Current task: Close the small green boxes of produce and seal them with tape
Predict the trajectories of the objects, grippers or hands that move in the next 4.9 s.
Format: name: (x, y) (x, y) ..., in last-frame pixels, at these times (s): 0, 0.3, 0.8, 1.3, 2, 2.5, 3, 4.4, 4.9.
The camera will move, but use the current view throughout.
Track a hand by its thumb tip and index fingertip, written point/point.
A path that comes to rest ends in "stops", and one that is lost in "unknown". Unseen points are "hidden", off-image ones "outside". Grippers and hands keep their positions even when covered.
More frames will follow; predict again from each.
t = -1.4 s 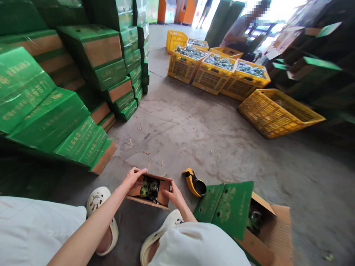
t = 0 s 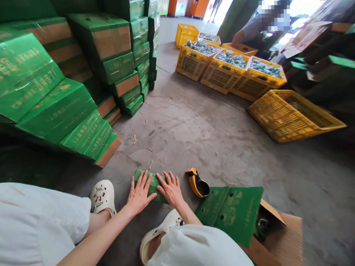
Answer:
yellow tape dispenser: (197, 183) (197, 183) (198, 182) (182, 181) (150, 180) (150, 183) (148, 182) (157, 183) (157, 182)
left hand: (153, 191)/(152, 174) (150, 197)/(152, 175) (149, 197)/(152, 175) (151, 197)/(152, 175) (136, 180)/(138, 175) (139, 174)/(139, 176) (131, 172)/(131, 176) unknown
right hand: (159, 187)/(157, 174) (158, 187)/(159, 173) (191, 183)/(206, 183) unknown

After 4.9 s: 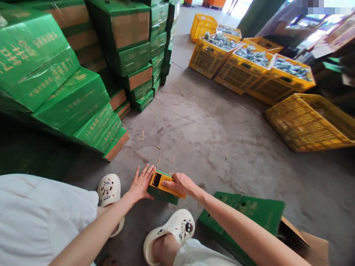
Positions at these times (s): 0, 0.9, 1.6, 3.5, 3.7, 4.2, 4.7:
small green produce box: (163, 188) (159, 186) (151, 182) (156, 178) (158, 183) stops
yellow tape dispenser: (167, 184) (180, 192) (176, 189) hidden (196, 179) (181, 194) (179, 191)
left hand: (152, 197)/(155, 168) (158, 199)/(167, 174) (150, 192)/(159, 170) (159, 187)/(156, 166) (160, 178)/(154, 167) (163, 183)/(161, 184) (161, 178)/(158, 179)
right hand: (161, 184)/(173, 187) (176, 190)/(186, 193) (173, 189)/(182, 189) unknown

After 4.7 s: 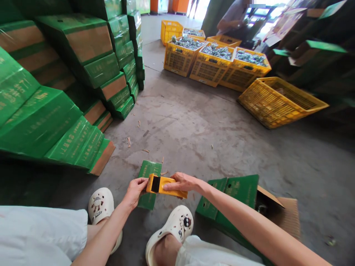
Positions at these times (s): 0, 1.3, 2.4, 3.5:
small green produce box: (148, 184) (148, 185) (140, 182) hidden
yellow tape dispenser: (166, 186) (179, 189) (176, 188) (174, 180)
left hand: (147, 179)/(146, 180) (138, 172)/(133, 168) (136, 190)/(129, 167) unknown
right hand: (166, 188)/(174, 191) (174, 190)/(184, 192) (173, 190)/(181, 192) (169, 182)/(178, 183)

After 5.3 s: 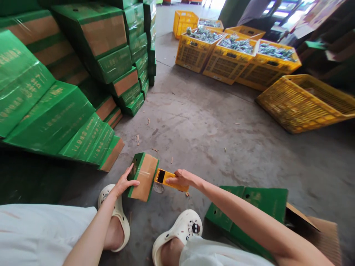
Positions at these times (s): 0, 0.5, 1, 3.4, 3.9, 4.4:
small green produce box: (143, 177) (143, 176) (144, 175) (147, 186) (148, 182) (149, 165)
yellow tape dispenser: (171, 180) (167, 180) hidden (176, 181) (183, 181) (183, 176)

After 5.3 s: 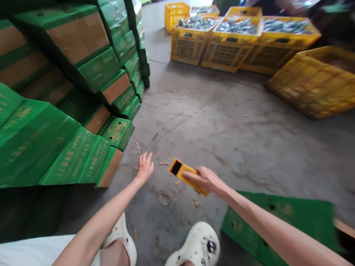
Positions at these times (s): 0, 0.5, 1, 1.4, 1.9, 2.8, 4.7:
yellow tape dispenser: (187, 176) (237, 162) (278, 137) (298, 143) outside outside (148, 192)
small green produce box: (244, 225) outside outside (288, 254) (263, 242) stops
larger green produce box: (305, 233) (305, 233) (305, 233) (305, 233) (305, 233) (305, 233) outside
left hand: (152, 163)/(152, 154) outside/(260, 230) outside outside outside outside/(255, 264) (150, 197)/(146, 187)
right hand: (183, 172)/(194, 182) (235, 154)/(235, 170) (280, 130)/(266, 152) (309, 126)/(285, 153) outside/(337, 98) outside outside

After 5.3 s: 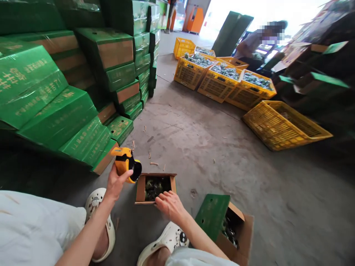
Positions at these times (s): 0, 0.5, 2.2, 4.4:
yellow tape dispenser: (127, 164) (161, 178) (173, 230) (183, 190)
small green produce box: (156, 188) (147, 201) (147, 201) (155, 190)
left hand: (132, 168)/(125, 160) (162, 196)/(144, 169) (152, 234)/(162, 232) (146, 183)/(140, 177)
right hand: (155, 205)/(159, 205) (150, 197)/(149, 188) (179, 248)/(186, 222) unknown

